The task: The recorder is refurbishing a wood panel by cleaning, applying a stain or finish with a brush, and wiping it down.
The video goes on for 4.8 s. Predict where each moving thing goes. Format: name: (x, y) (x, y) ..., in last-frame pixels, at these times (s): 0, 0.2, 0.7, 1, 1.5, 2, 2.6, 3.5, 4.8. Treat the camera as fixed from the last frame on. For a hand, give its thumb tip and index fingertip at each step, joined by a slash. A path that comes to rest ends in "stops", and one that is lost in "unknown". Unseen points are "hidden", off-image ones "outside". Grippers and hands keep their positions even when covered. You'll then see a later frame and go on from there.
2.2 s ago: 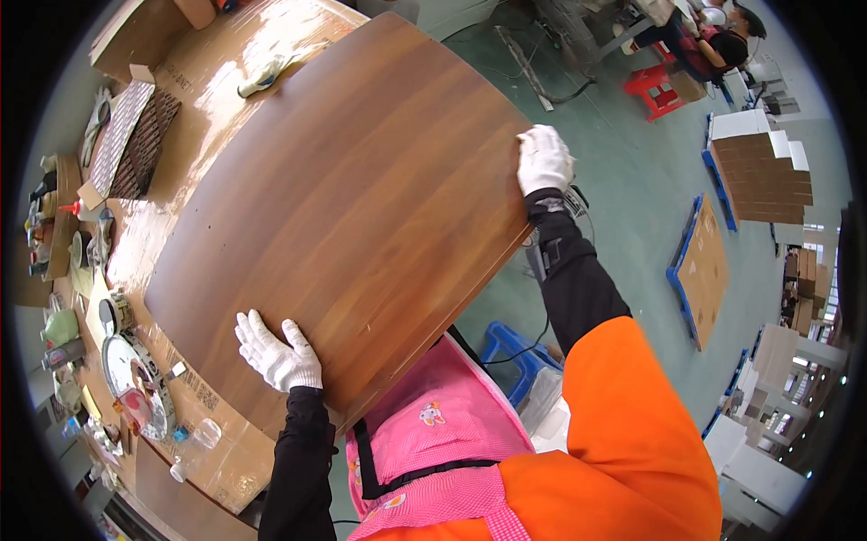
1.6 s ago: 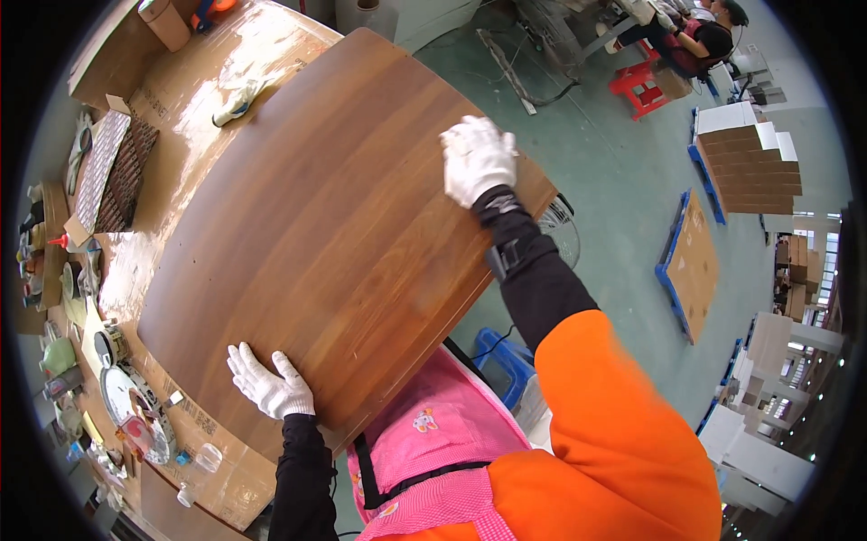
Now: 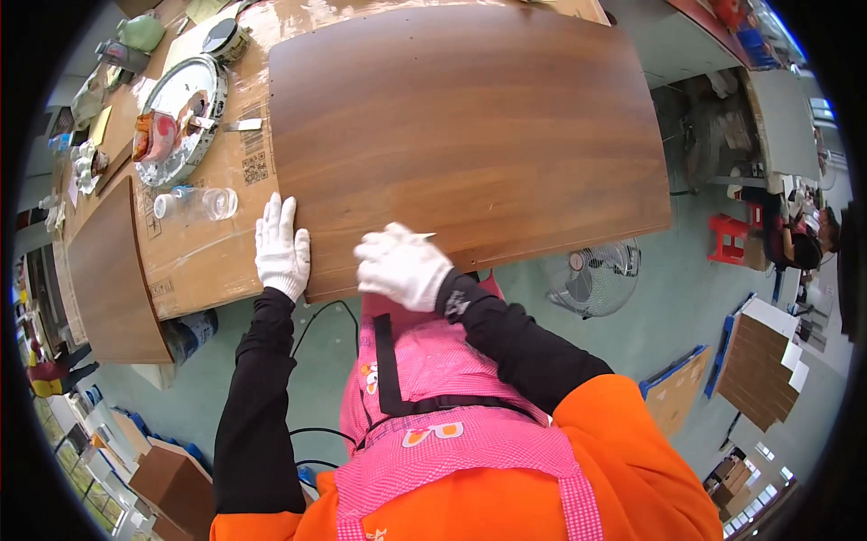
crumpled off-white rag: (383, 248) (530, 219) (555, 215) stops
left hand: (309, 226)/(299, 193) (299, 234)/(285, 203) (298, 234)/(287, 208) stops
right hand: (373, 283)/(375, 274) (530, 200)/(537, 185) (564, 199)/(579, 183) stops

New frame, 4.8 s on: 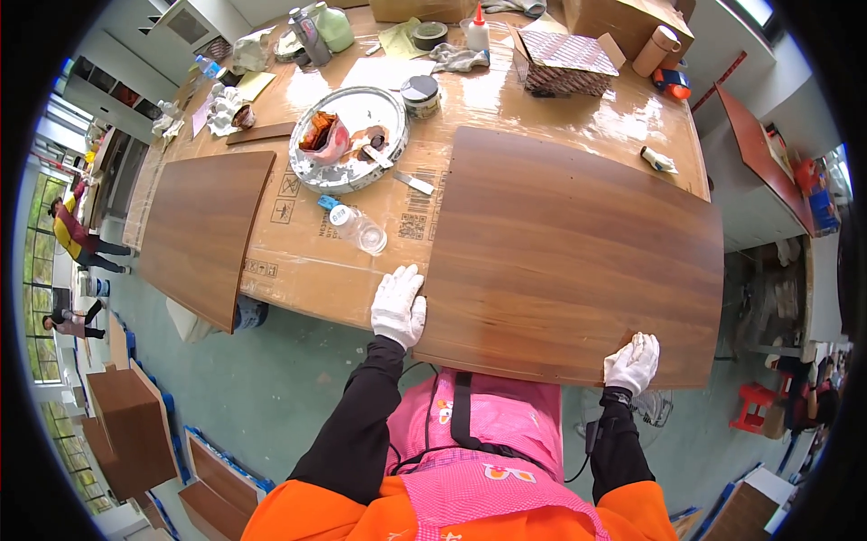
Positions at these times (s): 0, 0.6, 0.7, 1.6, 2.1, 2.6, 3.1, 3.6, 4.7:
crumpled off-white rag: (622, 356) (516, 267) (458, 254) (412, 233) stops
small stained touch-up blade: (378, 157) (378, 157) (378, 157) (404, 161) (574, 329) (591, 359) (587, 346) stops
left hand: (420, 298)/(420, 277) (420, 300)/(419, 279) (424, 301)/(423, 281) (432, 324)/(429, 315) (423, 312)/(427, 271) (416, 304)/(420, 267) (415, 302)/(412, 265) stops
right hand: (633, 345)/(646, 336) (527, 245)/(529, 227) (460, 229)/(470, 211) (429, 180)/(429, 181) (580, 346)/(580, 335) (592, 375)/(596, 367) (583, 365)/(593, 353) stops

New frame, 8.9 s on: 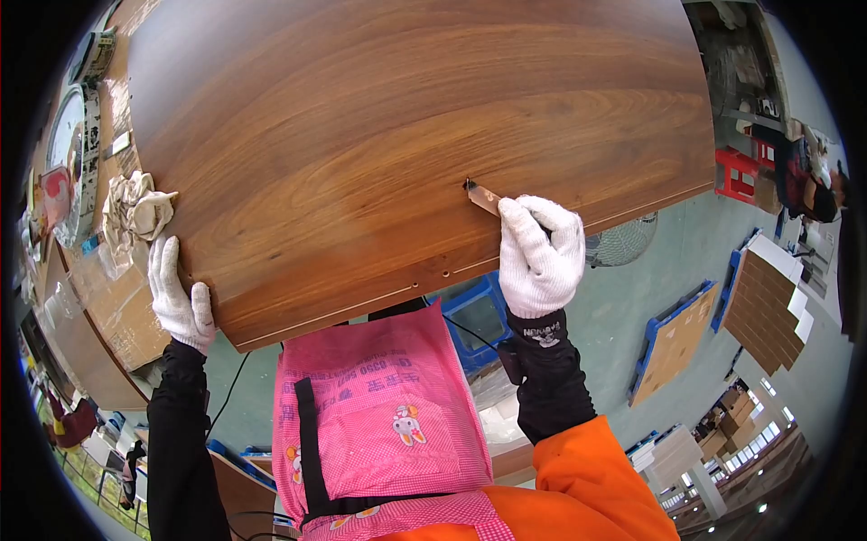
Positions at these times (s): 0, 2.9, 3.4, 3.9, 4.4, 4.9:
small stained touch-up blade: (484, 199) (485, 197) (486, 196) (498, 201) (511, 186) (522, 183)
right hand: (505, 222)/(504, 199) (506, 222)/(504, 199) (505, 220)/(505, 200) (510, 220)/(514, 204) (518, 206)/(531, 190) (532, 201)/(541, 186)

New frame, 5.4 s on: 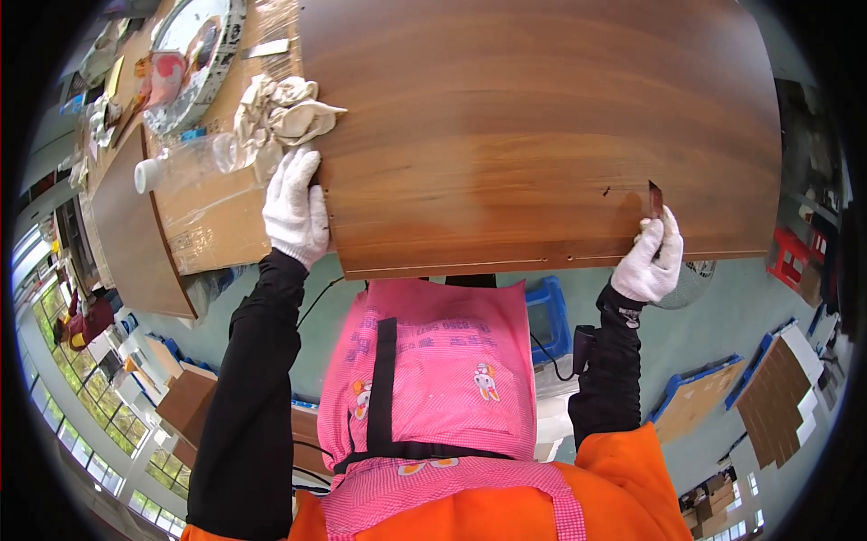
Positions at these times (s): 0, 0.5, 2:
crumpled off-white rag: (280, 116) (280, 116) (261, 116)
small stained touch-up blade: (656, 200) (677, 183) (196, 84)
left hand: (311, 189)/(314, 155) (319, 192)/(319, 150) (345, 219)/(335, 170)
right hand: (653, 221)/(662, 208) (672, 211)/(675, 193) (275, 136)/(274, 97)

